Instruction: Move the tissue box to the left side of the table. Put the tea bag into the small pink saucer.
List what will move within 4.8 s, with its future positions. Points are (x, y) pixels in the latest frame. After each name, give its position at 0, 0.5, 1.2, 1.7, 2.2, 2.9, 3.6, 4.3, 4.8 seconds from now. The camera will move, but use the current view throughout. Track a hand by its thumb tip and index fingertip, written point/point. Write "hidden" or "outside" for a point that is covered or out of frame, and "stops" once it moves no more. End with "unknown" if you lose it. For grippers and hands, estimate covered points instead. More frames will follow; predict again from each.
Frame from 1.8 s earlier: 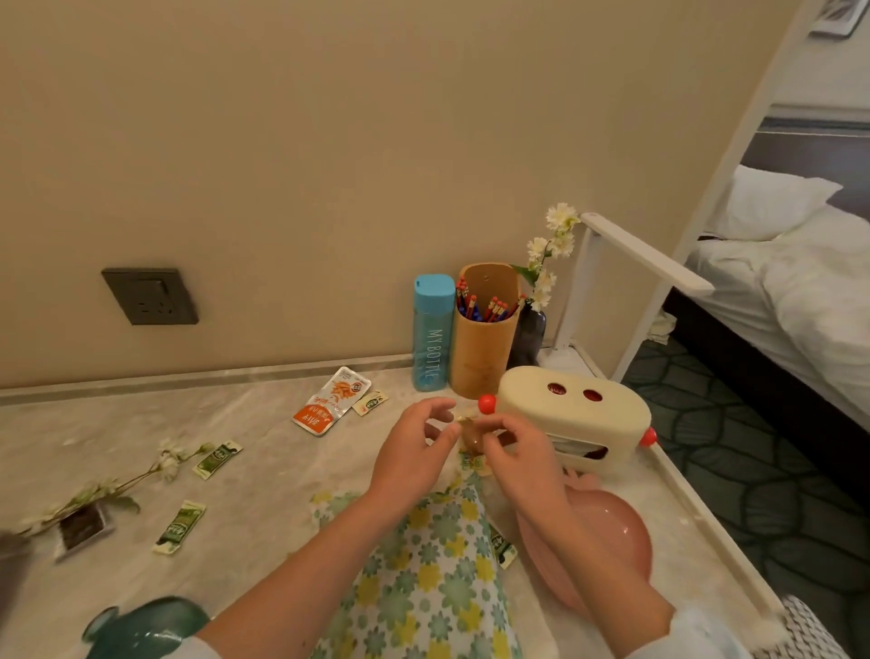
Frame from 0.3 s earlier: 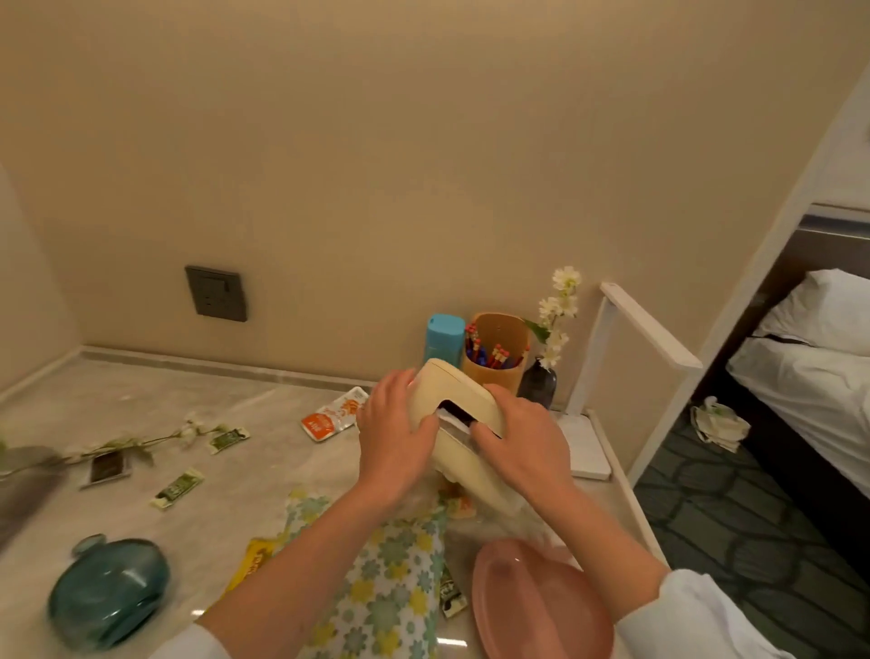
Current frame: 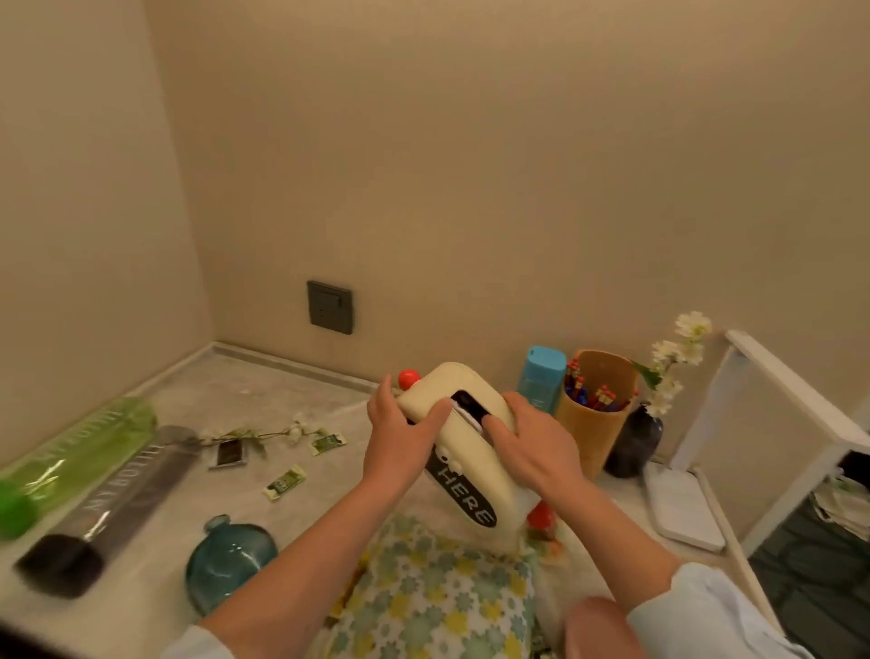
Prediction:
cream tissue box with red knobs: (465, 448) (319, 392) (281, 363) (278, 369) (262, 358) (339, 384) stops
orange and white snack packet: (428, 426) (428, 426) (428, 426) (428, 426) (428, 426) (431, 421) (471, 440) (636, 653) outside
small pale yellow candy packet: (457, 445) (457, 445) (457, 445) (457, 445) (457, 445) (457, 447) (506, 455) outside outside
left hand: (446, 397)/(390, 369) (308, 358)/(281, 377) (258, 354)/(239, 377) (260, 359)/(238, 372) (305, 345)/(297, 327) (429, 436)/(427, 411) (468, 437)/(469, 422) (604, 596)/(626, 566) (585, 584)/(614, 562)
right hand: (487, 413)/(492, 403) (316, 385)/(340, 361) (297, 393)/(306, 371) (300, 390)/(308, 364) (360, 394)/(381, 362) (452, 443)/(472, 430) (497, 446)/(493, 442) outside/(694, 648) outside/(681, 626)

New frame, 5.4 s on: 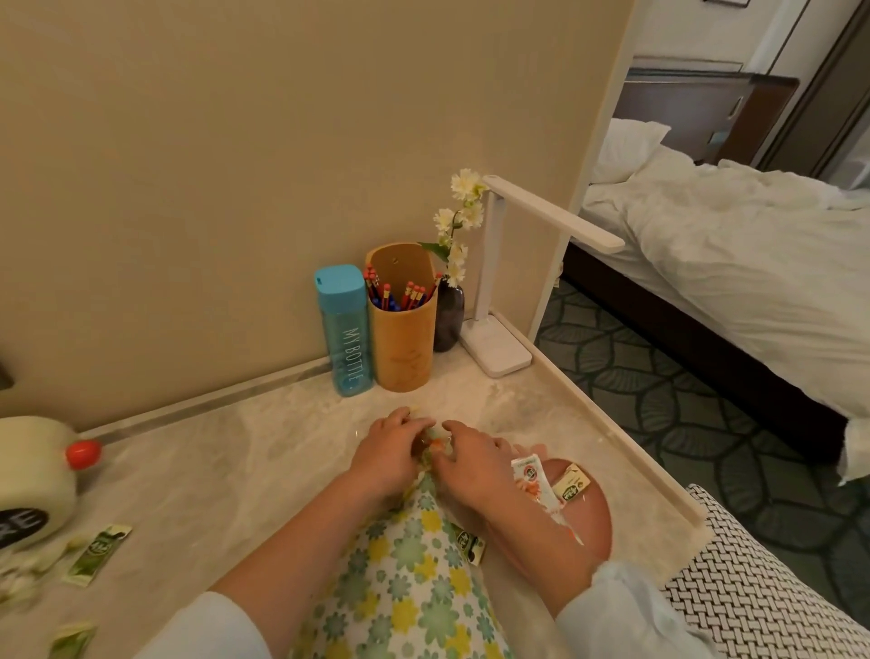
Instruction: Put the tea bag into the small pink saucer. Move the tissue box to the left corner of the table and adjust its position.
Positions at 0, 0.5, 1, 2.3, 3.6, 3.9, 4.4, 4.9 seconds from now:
clear packet with brown snack: (434, 446) (487, 428) (522, 506) stops
floral cushion: (401, 584) (401, 584) (401, 584) (395, 573) (247, 478) (254, 483) stops
yellow snack bar: outside outside outside outside outside outside outside (360, 631)
green candy packet: (468, 543) (468, 543) (468, 543) (468, 543) (468, 543) (468, 543) (452, 563) (436, 583)
left hand: (410, 451)/(434, 415) (477, 435)/(489, 406) (503, 488)/(524, 478) (358, 454)/(357, 495) (264, 457)/(254, 430) (294, 531)/(269, 486) (330, 651)/(308, 578) (388, 657)/(362, 602)
right hand: (436, 443)/(442, 417) (511, 420)/(493, 400) (542, 504)/(533, 484) (389, 440)/(397, 468) (298, 436)/(302, 429) (352, 516)/(364, 467) (441, 579)/(417, 563) (442, 592)/(417, 553)

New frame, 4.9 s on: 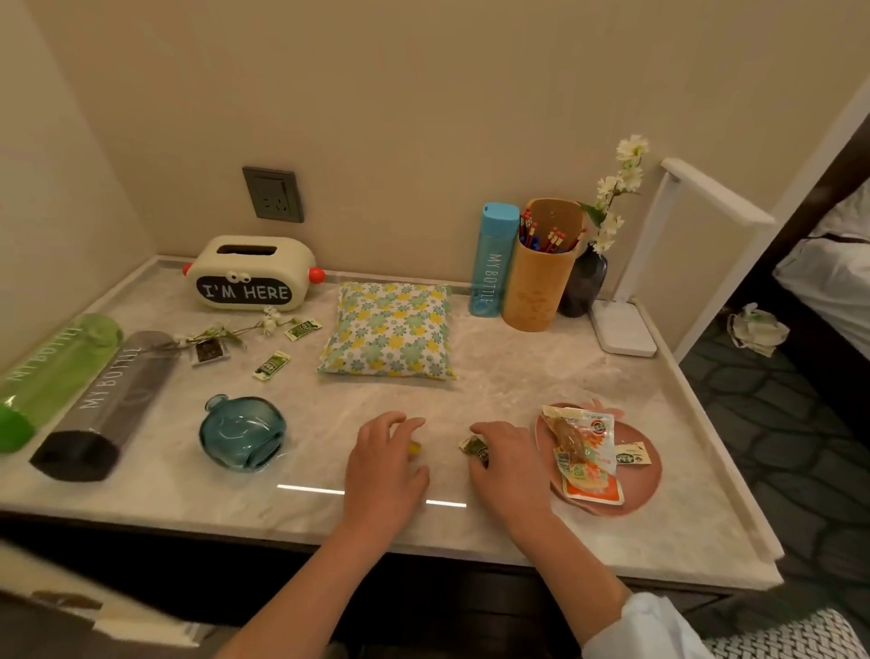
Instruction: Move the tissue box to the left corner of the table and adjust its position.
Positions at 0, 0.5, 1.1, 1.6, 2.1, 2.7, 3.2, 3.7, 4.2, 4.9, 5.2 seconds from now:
yellow snack bar: (412, 447) (496, 419) (598, 452) (464, 430) stops
green candy packet: (474, 447) (561, 423) hidden hidden (400, 442) stops
pink saucer: (601, 459) (601, 459) (577, 458) (473, 443) (448, 425) stops
dark tea bag with silver edges: (209, 351) (209, 351) (209, 351) (209, 351) (209, 351) (209, 351) (235, 360) (235, 362) (228, 356) (424, 444) (426, 459)
green candy packet: (272, 364) (272, 364) (272, 364) (272, 364) (272, 364) (272, 364) (270, 361) (279, 347) (348, 368) (454, 425) hidden
left hand: (422, 460)/(421, 419) (512, 420)/(514, 388) (567, 450)/(598, 425) (452, 424)/(472, 403) (353, 396)/(366, 369) (217, 359)/(218, 332) (245, 351)/(233, 332) (233, 367)/(235, 341) (223, 358)/(233, 337) (436, 419)/(433, 405) (378, 381)/(382, 368)
right hand: (476, 452)/(471, 420) (552, 429)/(556, 417) (621, 460)/(617, 426) (498, 439)/(496, 409) (415, 396)/(415, 367) (271, 367)/(253, 345) (264, 366)/(256, 354) (273, 354)/(267, 340) (347, 377)/(338, 354) (456, 413)/(445, 393) (422, 377)/(413, 362)

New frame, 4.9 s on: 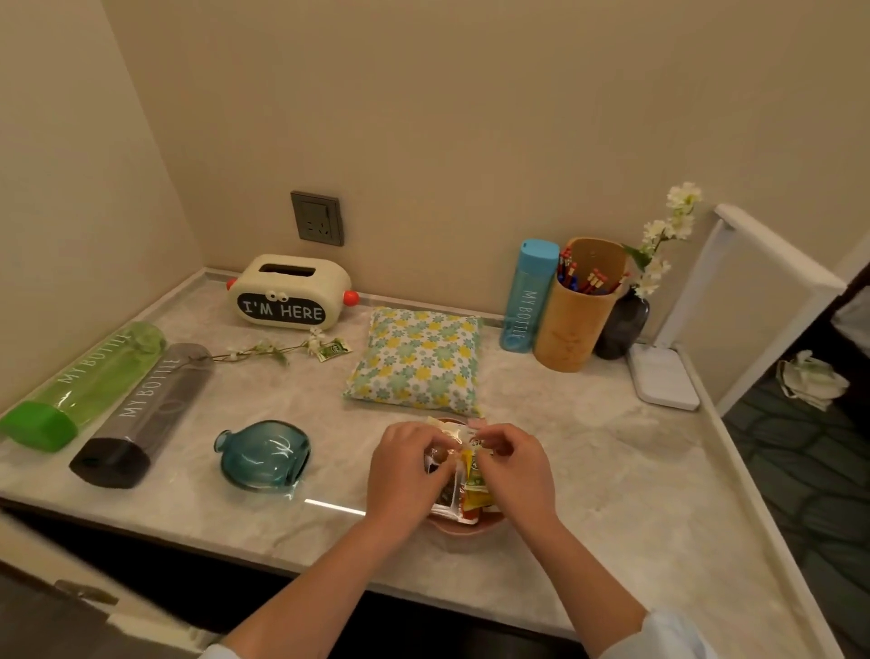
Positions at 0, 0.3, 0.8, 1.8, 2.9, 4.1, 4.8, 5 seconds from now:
green candy packet: (332, 349) (332, 349) (332, 349) (366, 312) (479, 467) hidden hidden hidden
white flower sprig: (272, 351) (272, 351) (272, 351) (326, 291) (371, 406) (209, 363) (244, 390) (256, 396)
left hand: (458, 460)/(456, 446) (402, 415)/(407, 402) (297, 357)/(301, 336) (339, 284)/(348, 283) (387, 384)/(397, 396) (209, 320)/(213, 333) (216, 407)/(220, 398) (246, 424)/(227, 447)
right hand: (479, 456)/(469, 435) (447, 415)/(439, 399) (319, 357)/(321, 335) (357, 322)/(362, 294) (389, 468)/(374, 478) (221, 408)/(209, 415) (241, 417)/(242, 426) (249, 418)/(256, 425)

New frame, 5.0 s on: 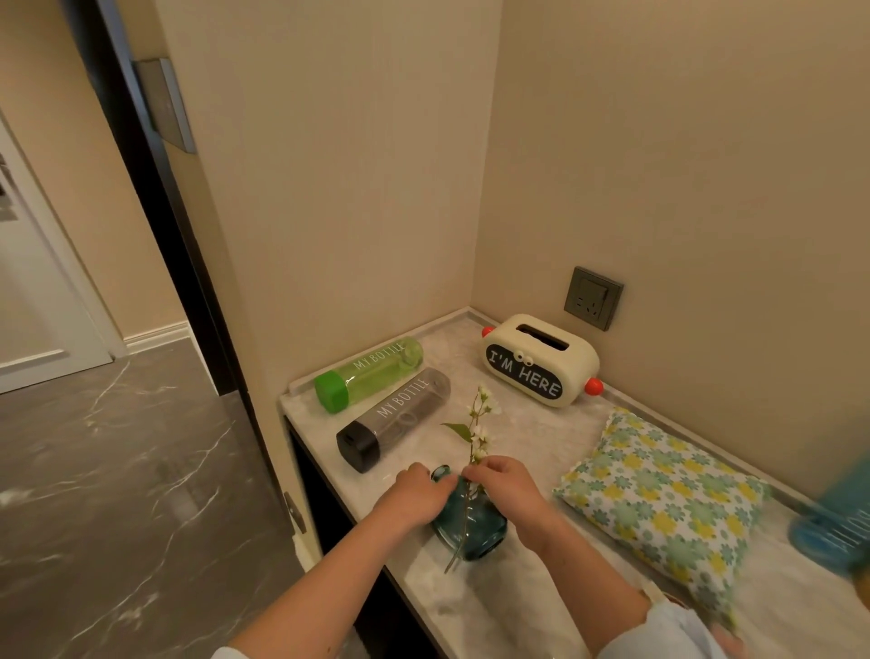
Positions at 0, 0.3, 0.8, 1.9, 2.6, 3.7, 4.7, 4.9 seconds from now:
white flower sprig: (476, 451) (492, 441) (558, 323) (529, 350) (533, 373) (505, 241) (506, 270) (506, 270)
teal glass vase: (469, 518) (472, 516) (492, 441) (489, 439) (486, 444) (465, 291) (469, 306) (469, 305)
left hand: (457, 472)/(431, 479) (472, 476)/(454, 495) (502, 437)/(490, 402) (499, 440)/(494, 401) (476, 436)/(468, 411) (457, 286)/(463, 280) (450, 320)/(466, 298) (451, 319)/(467, 297)
right hand: (463, 469)/(467, 481) (477, 464)/(476, 475) (535, 361)/(530, 367) (499, 392)/(496, 398) (491, 463)/(514, 426) (460, 296)/(472, 285) (465, 312)/(480, 308) (464, 312)/(480, 307)

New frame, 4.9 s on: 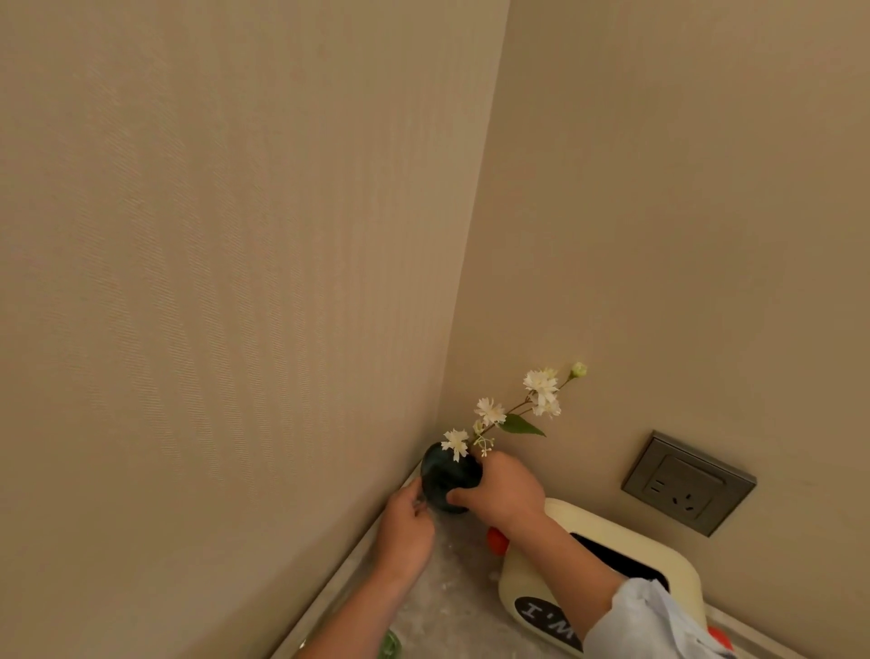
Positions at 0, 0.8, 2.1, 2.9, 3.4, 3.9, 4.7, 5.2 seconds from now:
cream tissue box with red knobs: (601, 582) (595, 581) (563, 565) (572, 577) stops
left hand: (423, 509)/(450, 472) (520, 605)/(544, 597) (500, 591)/(497, 534) outside outside outside outside outside
right hand: (446, 493)/(465, 471) (580, 623)/(600, 555) (577, 612)/(581, 538) outside outside outside outside outside

